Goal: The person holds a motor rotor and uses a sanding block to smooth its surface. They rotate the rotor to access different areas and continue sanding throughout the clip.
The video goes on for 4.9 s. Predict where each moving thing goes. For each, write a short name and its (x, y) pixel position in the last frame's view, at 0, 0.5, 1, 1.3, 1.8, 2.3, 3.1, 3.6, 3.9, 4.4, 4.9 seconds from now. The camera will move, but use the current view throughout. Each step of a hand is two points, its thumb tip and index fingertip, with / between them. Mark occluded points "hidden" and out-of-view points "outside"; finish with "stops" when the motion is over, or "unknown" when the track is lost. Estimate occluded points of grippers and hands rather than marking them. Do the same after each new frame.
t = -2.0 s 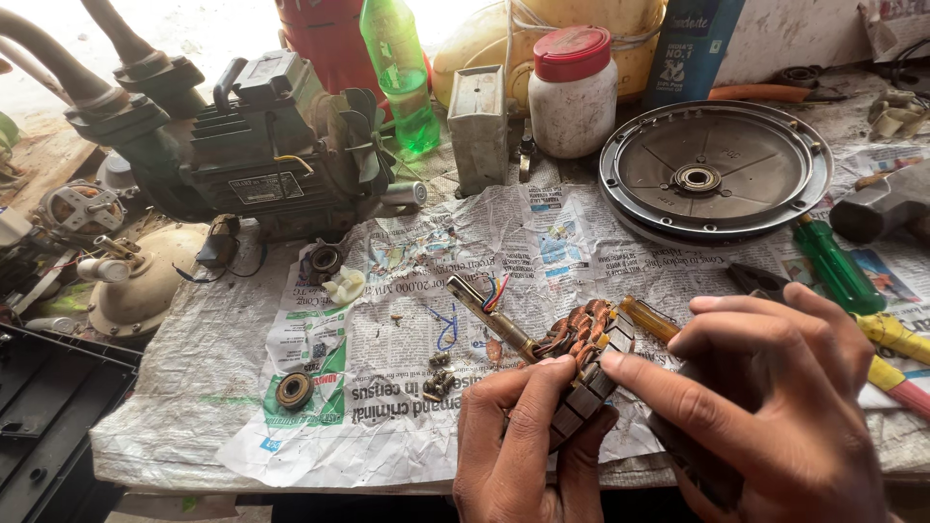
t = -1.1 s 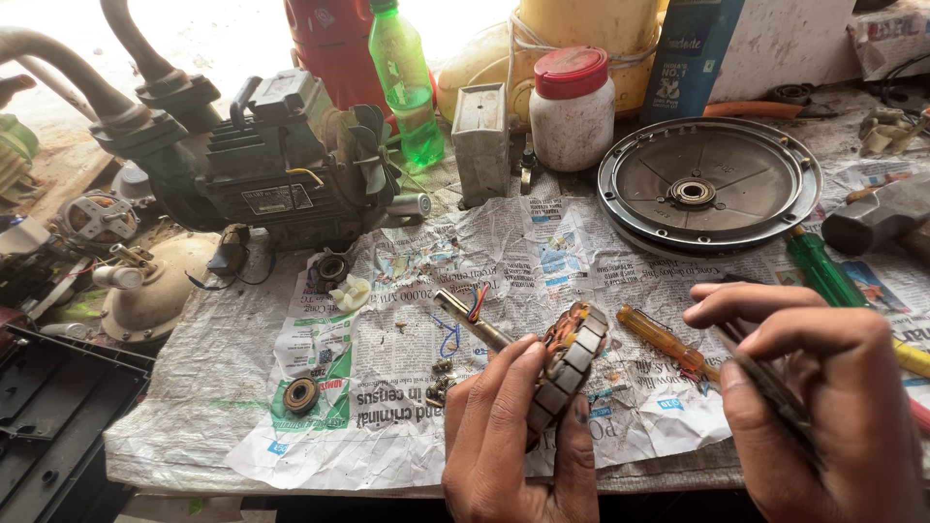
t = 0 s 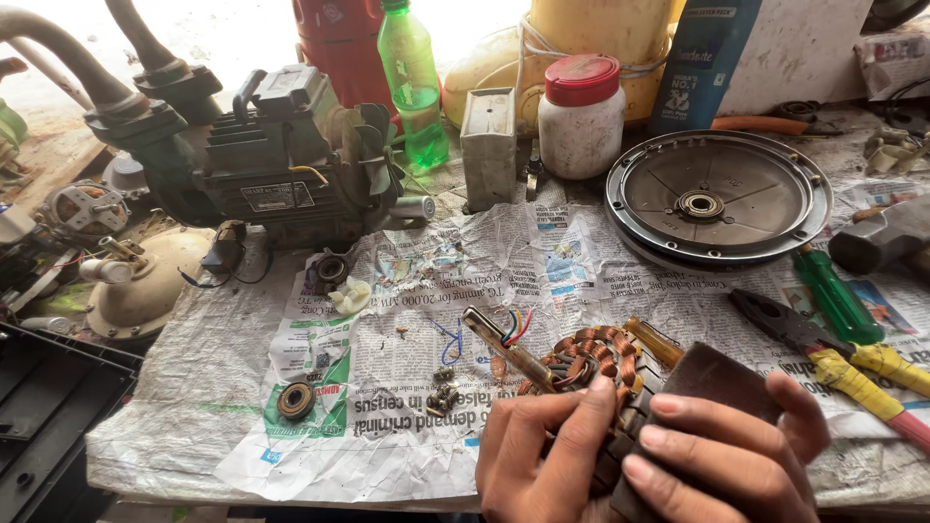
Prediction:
motor rotor with copper windings: (596, 386) (570, 395) (571, 400) (566, 401) (584, 409) (592, 405) (588, 406) (593, 407) (591, 411) (590, 420) (606, 447)
dark folded sandpaper: (697, 421) (663, 430) (686, 442) (664, 439) (697, 441) (671, 467) (667, 463) (666, 486) (681, 456) (659, 497) (676, 522)
left hand: (647, 429)/(605, 373) (610, 441)/(574, 390) (602, 448)/(581, 394) (597, 465)/(575, 398) (622, 481)/(592, 404) (617, 453)/(596, 404) (611, 485)/(601, 417) (616, 462)/(608, 416) (603, 480)/(591, 424) (615, 478)/(606, 425) (635, 509)/(624, 459)
right hand: (636, 473)/(639, 470) (605, 490)/(620, 476) (630, 491)/(630, 480) (598, 498)/(629, 480) (653, 500)/(680, 491) (627, 491)/(665, 495) (622, 495)/(662, 492) (618, 488)/(629, 481) (641, 456)/(669, 459) (647, 506)/(661, 502) outside

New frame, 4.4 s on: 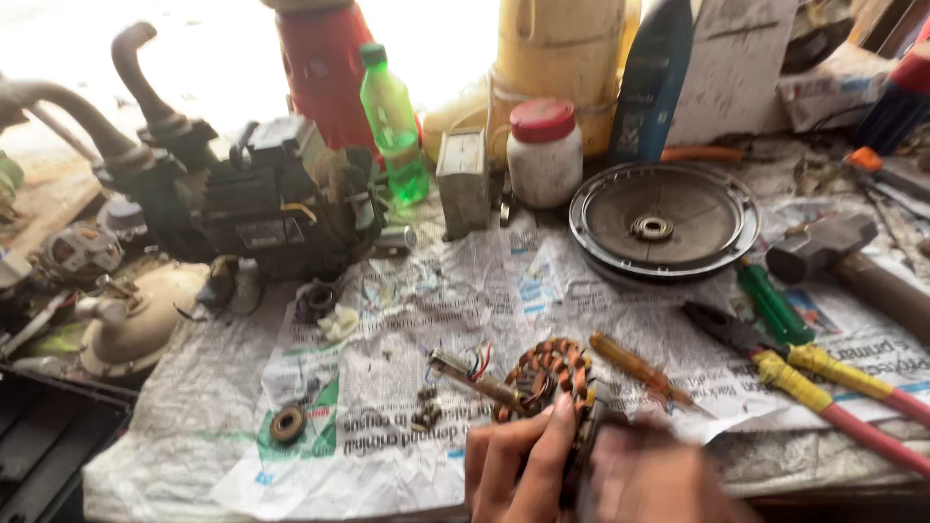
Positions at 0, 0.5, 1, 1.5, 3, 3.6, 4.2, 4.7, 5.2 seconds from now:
motor rotor with copper windings: (554, 392) (568, 415) (584, 440) (575, 426) (598, 430) (604, 443) (610, 451) (609, 444) (614, 450)
dark folded sandpaper: (622, 462) (639, 484) (675, 447) (644, 478) (655, 511) (672, 513) (677, 520) (676, 515) (688, 496)
left hand: (582, 449)/(568, 394) (600, 476)/(585, 423) (610, 479)/(579, 451) (600, 491)/(578, 433) (627, 475)/(614, 433) (636, 482)/(626, 445) (639, 494)/(628, 456) (635, 506)/(628, 454) (637, 509)/(623, 465)
right hand: (612, 471)/(625, 466) outside (685, 496)/(678, 485) outside/(629, 489) outside outside/(665, 516) outside/(668, 520) outside/(673, 514) (697, 519)/(682, 501)

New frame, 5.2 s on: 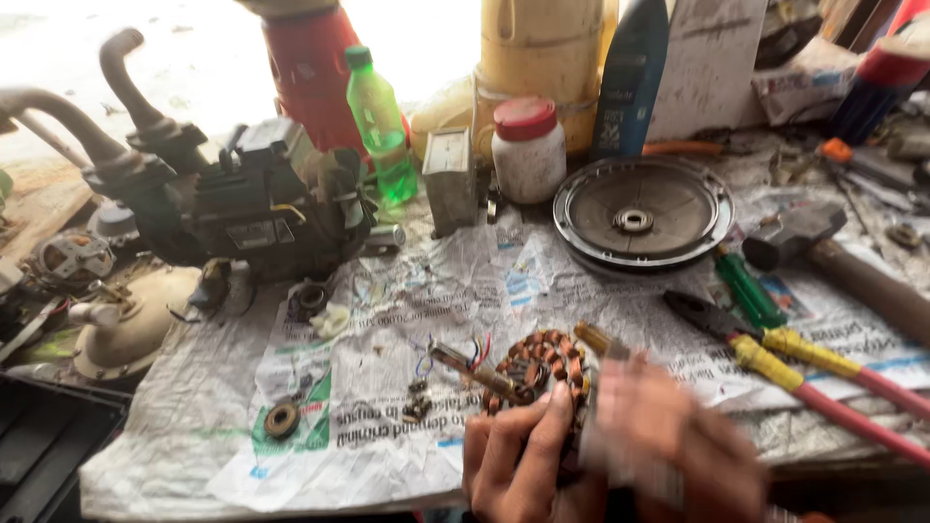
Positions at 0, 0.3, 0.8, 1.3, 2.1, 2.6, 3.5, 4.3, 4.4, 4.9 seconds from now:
motor rotor with copper windings: (548, 382) (545, 381) (543, 382) (541, 379) (544, 380) (506, 377) (526, 376) stops
dark folded sandpaper: (618, 421) (599, 445) (618, 423) (616, 424) (612, 388) (741, 356) (581, 487) (587, 485) stops
left hand: (570, 436)/(553, 392) (570, 425)/(561, 383) (574, 432)/(547, 391) (577, 443)/(550, 389) (586, 414)/(551, 380) (542, 396)/(492, 365) (569, 398)/(519, 368) (572, 406)/(523, 370) stops
right hand: (626, 442)/(612, 426) (581, 479)/(571, 469) (608, 464)/(608, 443) (605, 468)/(593, 454) (608, 413)/(587, 406) (771, 390)/(745, 373) (605, 482)/(569, 425) (603, 479)/(612, 483) (603, 478)/(616, 482) (601, 478)/(626, 490)

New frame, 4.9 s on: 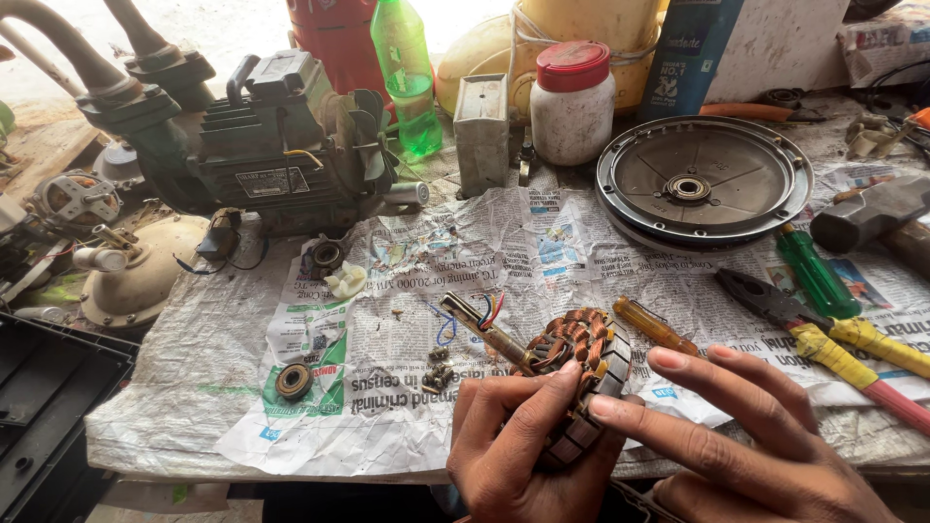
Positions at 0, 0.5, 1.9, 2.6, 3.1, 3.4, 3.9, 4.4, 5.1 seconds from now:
motor rotor with copper windings: (580, 375) (585, 377) (549, 376) (569, 379) (574, 378) (560, 372) (558, 370) (569, 374) (616, 389)
dark folded sandpaper: (639, 504) (667, 507) (827, 389) (824, 385) (827, 386) (821, 387) (822, 389) (831, 396) (746, 431)
left hand: (626, 414)/(571, 366) (632, 413)/(577, 363) (583, 389)/(531, 349) (615, 401)/(548, 356) (622, 397)/(546, 357) (585, 393)/(547, 369) (582, 394)/(543, 375) (597, 401)/(552, 394) (677, 422)/(595, 400)
right hand: (653, 496)/(683, 512) (676, 499)/(705, 500) (791, 392)/(765, 371) (792, 388)/(760, 368) (798, 390)/(765, 366) (792, 392)/(763, 367) (790, 396)/(757, 368) (801, 398)/(783, 379) (721, 475)/(669, 413)

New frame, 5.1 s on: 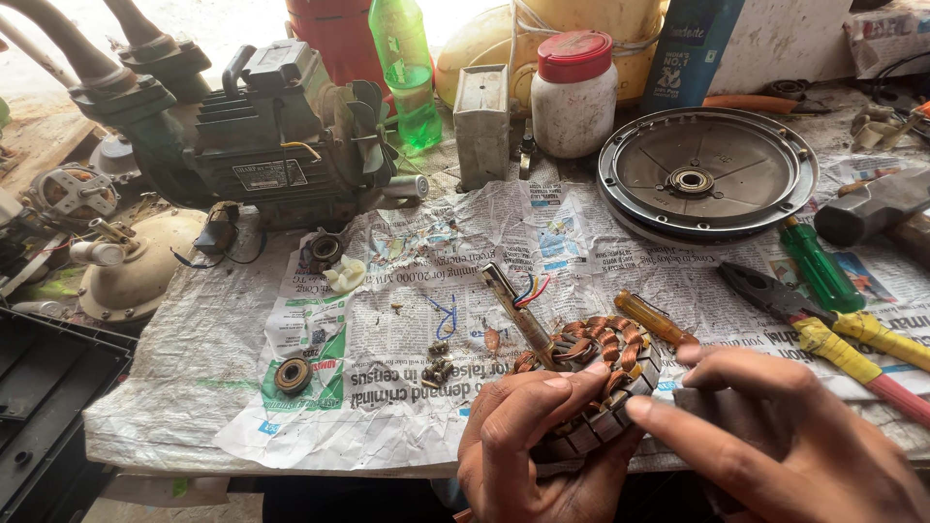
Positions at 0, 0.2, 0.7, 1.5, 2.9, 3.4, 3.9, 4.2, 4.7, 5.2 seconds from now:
dark folded sandpaper: (724, 421) (723, 416) (716, 415) (718, 418) (720, 413) (694, 440) (681, 446) hidden hidden hidden
left hand: (652, 411)/(566, 388) (657, 410)/(570, 390) (656, 411)/(572, 393) (660, 423)/(576, 400) (630, 420)/(517, 390) (624, 419)/(528, 394) (625, 411)/(541, 397) (625, 407)/(547, 405) (628, 404)/(562, 407) (626, 408)/(557, 411)
right hand: (698, 465)/(647, 402) (700, 483)/(649, 421) (657, 447)/(640, 406) (656, 443)/(641, 407) (675, 428)/(635, 384) (644, 479)/(609, 431) (633, 482)/(602, 427) (629, 473)/(609, 417) (636, 483)/(607, 418) (635, 490)/(606, 425)

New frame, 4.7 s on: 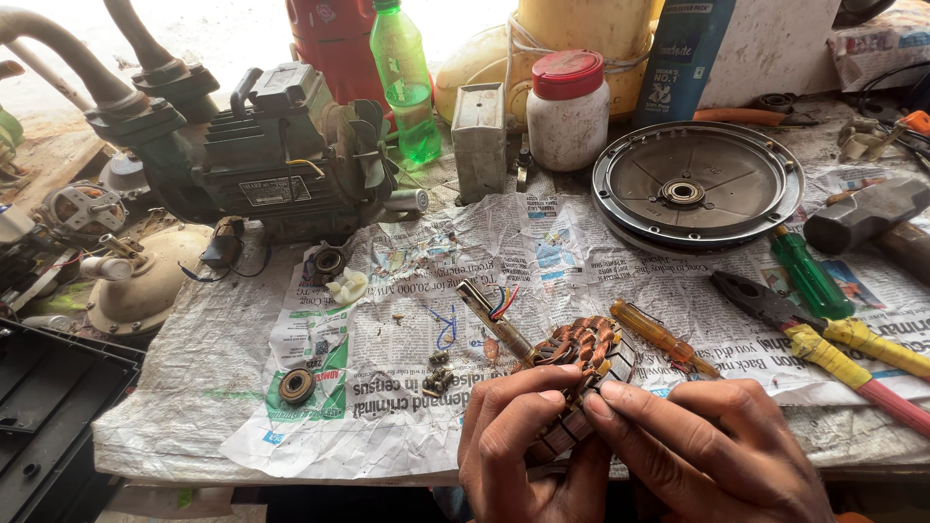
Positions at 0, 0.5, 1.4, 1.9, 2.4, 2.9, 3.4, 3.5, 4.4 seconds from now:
motor rotor with copper windings: (573, 382) (574, 382) (543, 362) (541, 363) (520, 368) (521, 373) (516, 368) (511, 365) (500, 372)
dark folded sandpaper: hidden hidden (692, 424) (669, 397) (704, 371) (708, 362) (700, 352) (697, 352) (676, 419)
left hand: (613, 396)/(549, 398) (611, 401)/(545, 402) (569, 404)/(578, 379) (568, 414)/(573, 386) (549, 439)/(551, 412) (542, 457)/(549, 430) (542, 438)/(536, 413) (531, 432)/(529, 410) (496, 421)/(439, 333)
right hand: (622, 473)/(593, 410) (622, 479)/(593, 417) (645, 445)/(604, 438) (662, 433)/(585, 409) (666, 428)/(570, 418) (647, 435)/(569, 421) (629, 441)/(554, 426) (626, 439)/(550, 419) (668, 420)/(616, 327)

